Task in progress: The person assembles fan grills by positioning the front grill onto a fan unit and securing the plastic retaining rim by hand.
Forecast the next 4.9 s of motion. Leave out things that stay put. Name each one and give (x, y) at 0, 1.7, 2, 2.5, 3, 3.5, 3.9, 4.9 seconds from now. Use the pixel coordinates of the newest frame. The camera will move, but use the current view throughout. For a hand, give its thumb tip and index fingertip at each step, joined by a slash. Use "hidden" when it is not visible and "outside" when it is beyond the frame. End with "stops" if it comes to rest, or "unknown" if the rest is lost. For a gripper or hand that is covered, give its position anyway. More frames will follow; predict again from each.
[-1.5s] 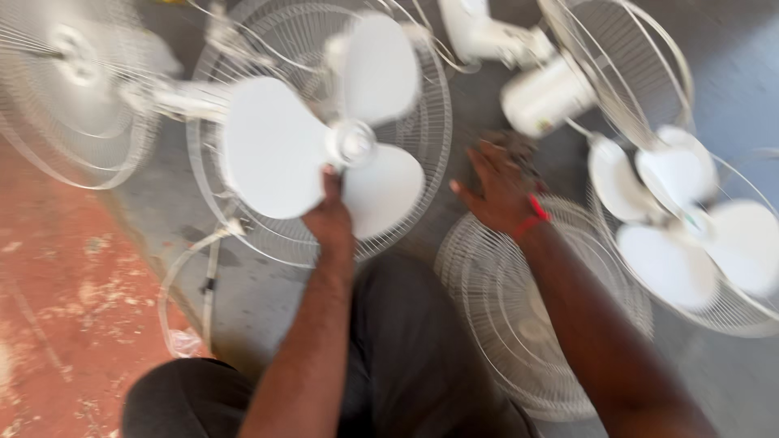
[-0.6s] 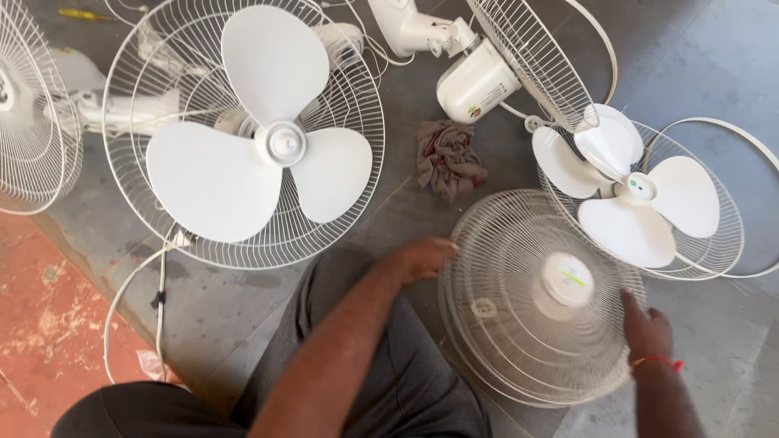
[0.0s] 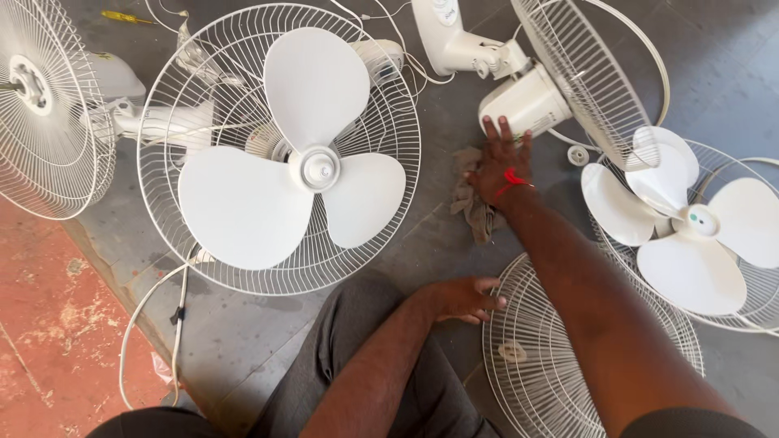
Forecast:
white wire front grill with green-striped hub: (584, 353) (689, 221) (326, 111) (313, 143) (300, 146) (290, 152) (319, 167) (342, 146)
white three-blade fan unit with rear grill: (295, 152) (295, 152) (295, 152) (295, 152) (279, 140) (270, 145) (296, 156) (324, 135)
left hand: (507, 303)/(498, 283) (418, 141)/(454, 117) (151, 144)/(100, 124) (176, 202)/(132, 172) (191, 219)/(136, 202) (187, 197)/(135, 190) (254, 223)/(187, 202) (261, 204)/(191, 161)

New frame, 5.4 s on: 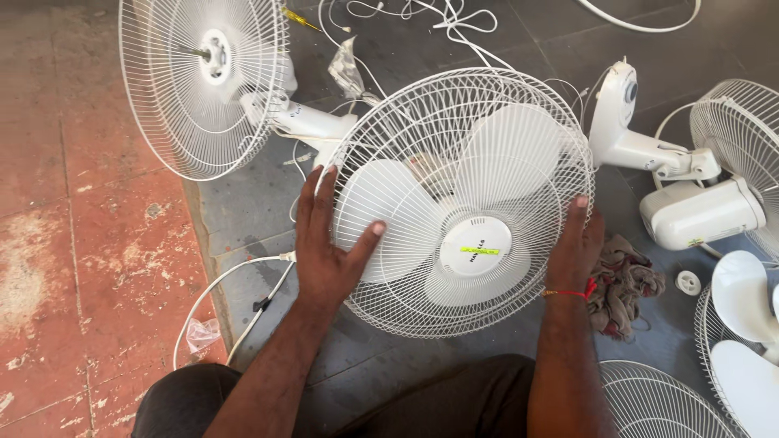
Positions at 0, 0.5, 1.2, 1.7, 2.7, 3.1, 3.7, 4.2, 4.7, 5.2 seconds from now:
white wire front grill with green-striped hub: (463, 213) (471, 209) (451, 213) (408, 198) (395, 199) (400, 193) (432, 199) (434, 196) (420, 205) (425, 211)
white plastic retaining rim: hidden hidden outside outside outside outside (633, 351) (379, 208) (415, 193) (417, 196)
white three-blade fan unit with rear grill: (456, 204) (456, 201) (445, 204) (421, 191) (397, 192) (404, 186) (434, 198) (394, 203) stops
left hand: (380, 226)/(329, 169) (372, 219)/(327, 168) (363, 225)/(324, 198) (322, 202)/(277, 169) (277, 222)/(256, 221) (288, 219)/(256, 216) (317, 195)/(274, 177) (157, 181)/(257, 155) (276, 182)/(265, 149) (275, 154)/(279, 134)
right hand: (584, 201)/(569, 201) (581, 194)/(573, 190) (559, 200)/(550, 197) (523, 204)/(526, 196) outside outside outside (613, 167)/(601, 154) (560, 132)/(571, 107) (557, 147)/(562, 126)

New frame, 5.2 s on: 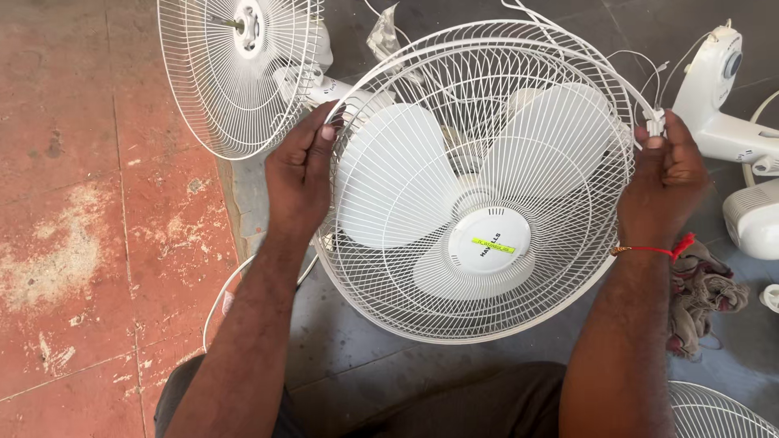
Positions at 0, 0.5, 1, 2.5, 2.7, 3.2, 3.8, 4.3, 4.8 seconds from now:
white wire front grill with green-striped hub: (483, 201) (484, 205) (479, 203) (474, 140) (466, 152) (475, 167) (461, 151) (451, 149) (447, 155)
white plastic retaining rim: (484, 185) (487, 179) (479, 185) (467, 165) (462, 158) (482, 164) (464, 148) (455, 144) (449, 128)
left hand: (330, 130)/(335, 108) (338, 124)/(342, 111) (325, 140)/(330, 121) (333, 239)/(348, 231) (319, 230)/(329, 213) (317, 233)/(318, 212) (309, 226)/(310, 206) (301, 206)/(304, 191) (284, 187)/(285, 169)
right hand: (657, 136)/(667, 110) (650, 133)/(656, 108) (639, 141)/(632, 126) (590, 215)/(583, 204) (598, 216)/(596, 208) (640, 227)/(633, 218) (633, 212)/(620, 200) (628, 201)/(616, 191) (629, 199)/(620, 187)

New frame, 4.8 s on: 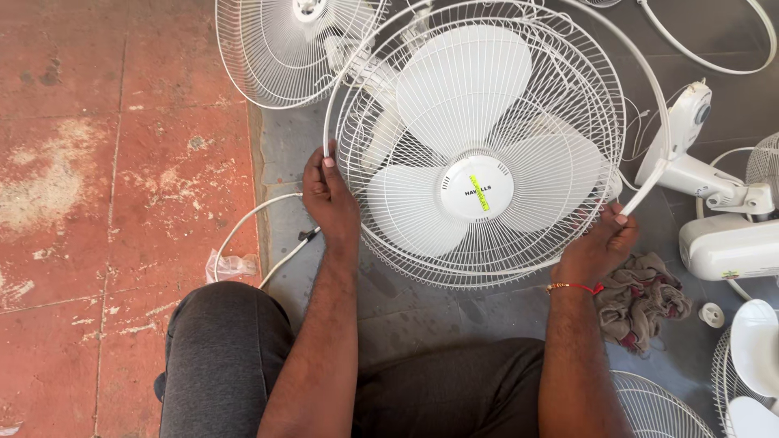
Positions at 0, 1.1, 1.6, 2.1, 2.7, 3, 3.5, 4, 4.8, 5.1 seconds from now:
white plastic retaining rim: (497, 128) (494, 139) (500, 119) (493, 144) (494, 145) (497, 154) (493, 154) (496, 146) (487, 141) (486, 143)
left hand: (328, 161)/(330, 145) (335, 166)/(338, 150) (335, 134)/(340, 116) (358, 117)/(359, 92) (376, 80)/(378, 65) (377, 80)/(378, 80) (370, 92)/(372, 86) (345, 141)/(354, 133) (354, 215)/(368, 211) (355, 217)/(362, 204)
right hand: (620, 216)/(612, 206) (612, 216)/(610, 205) (631, 204)/(637, 184) (650, 160)/(648, 149) (658, 158)/(655, 148) (655, 160)/(652, 151) (642, 164)/(641, 154) (633, 178)/(632, 161) (597, 222)/(584, 216) (596, 220)/(581, 216)

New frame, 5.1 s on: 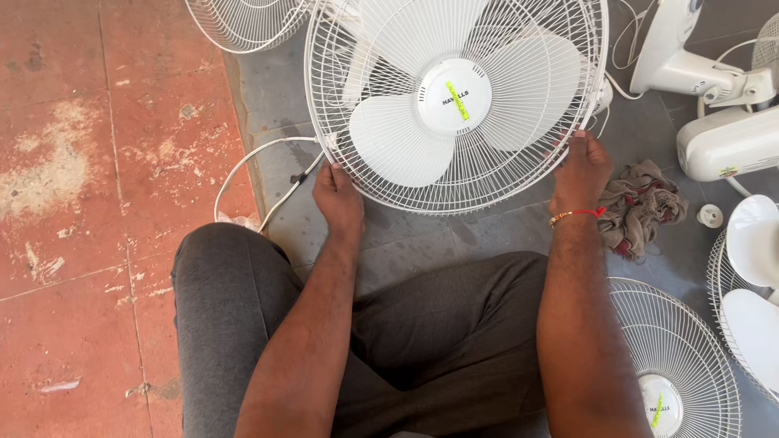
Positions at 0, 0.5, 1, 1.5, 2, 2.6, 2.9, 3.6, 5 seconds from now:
white wire front grill with green-striped hub: (455, 83) (451, 85) (450, 84) (451, 82) (452, 82) (544, 82) (468, 82) (452, 86) (452, 93)
white plastic retaining rim: (456, 67) (451, 69) (453, 71) (451, 71) (457, 69) (538, 61) (466, 60) (447, 56) (459, 62)
left hand: (337, 163)/(343, 150) (349, 177)/(363, 174) (347, 178)/(355, 167) (335, 172)/(334, 158) (337, 173)/(338, 156) (390, 132)/(388, 114) (328, 145)/(343, 150) (319, 146)/(326, 143) (314, 107)/(316, 107)
right hand: (578, 133)/(563, 132) (569, 137)/(561, 127) (573, 141)/(567, 130) (577, 127)/(568, 124) (586, 131)/(583, 129) (654, 150)/(621, 127) (615, 133)/(579, 128) (598, 132)/(570, 137) (601, 133)/(592, 126)

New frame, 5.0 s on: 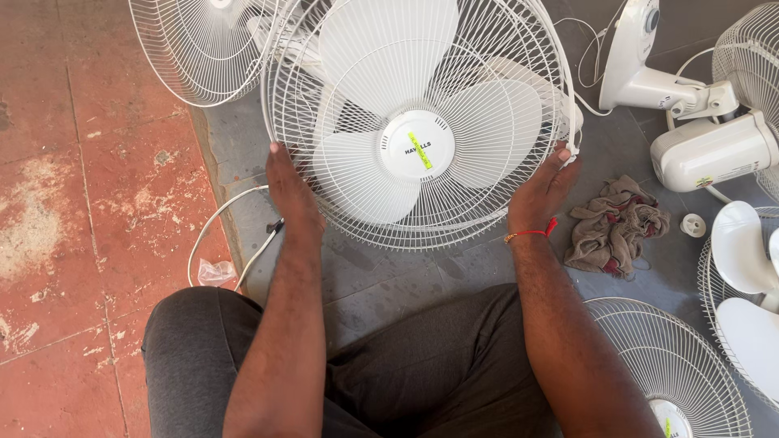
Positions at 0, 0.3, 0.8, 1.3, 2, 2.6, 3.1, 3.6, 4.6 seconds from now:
white wire front grill with green-striped hub: (416, 119) (420, 118) (442, 115) (448, 141) (453, 147) (453, 144) (451, 148) (437, 149) (433, 152)
white plastic retaining rim: (417, 91) (424, 94) (445, 99) (444, 129) (450, 134) (451, 130) (444, 128) (429, 127) (425, 132)
left hand: (275, 147)/(280, 144) (287, 111)/(286, 110) (316, 103)/(313, 107) (329, 153)/(314, 149) (327, 136)/(305, 152) (311, 126)/(295, 133) (304, 108)/(296, 96) (295, 102)/(294, 100) (302, 99)/(312, 91)
right hand: (565, 152)/(558, 143) (566, 150)/(567, 138) (582, 148)/(567, 131) (581, 135)/(565, 130) (590, 150)/(571, 152) (597, 146)/(583, 143) (591, 128)/(583, 120) (544, 32)/(554, 14) outside

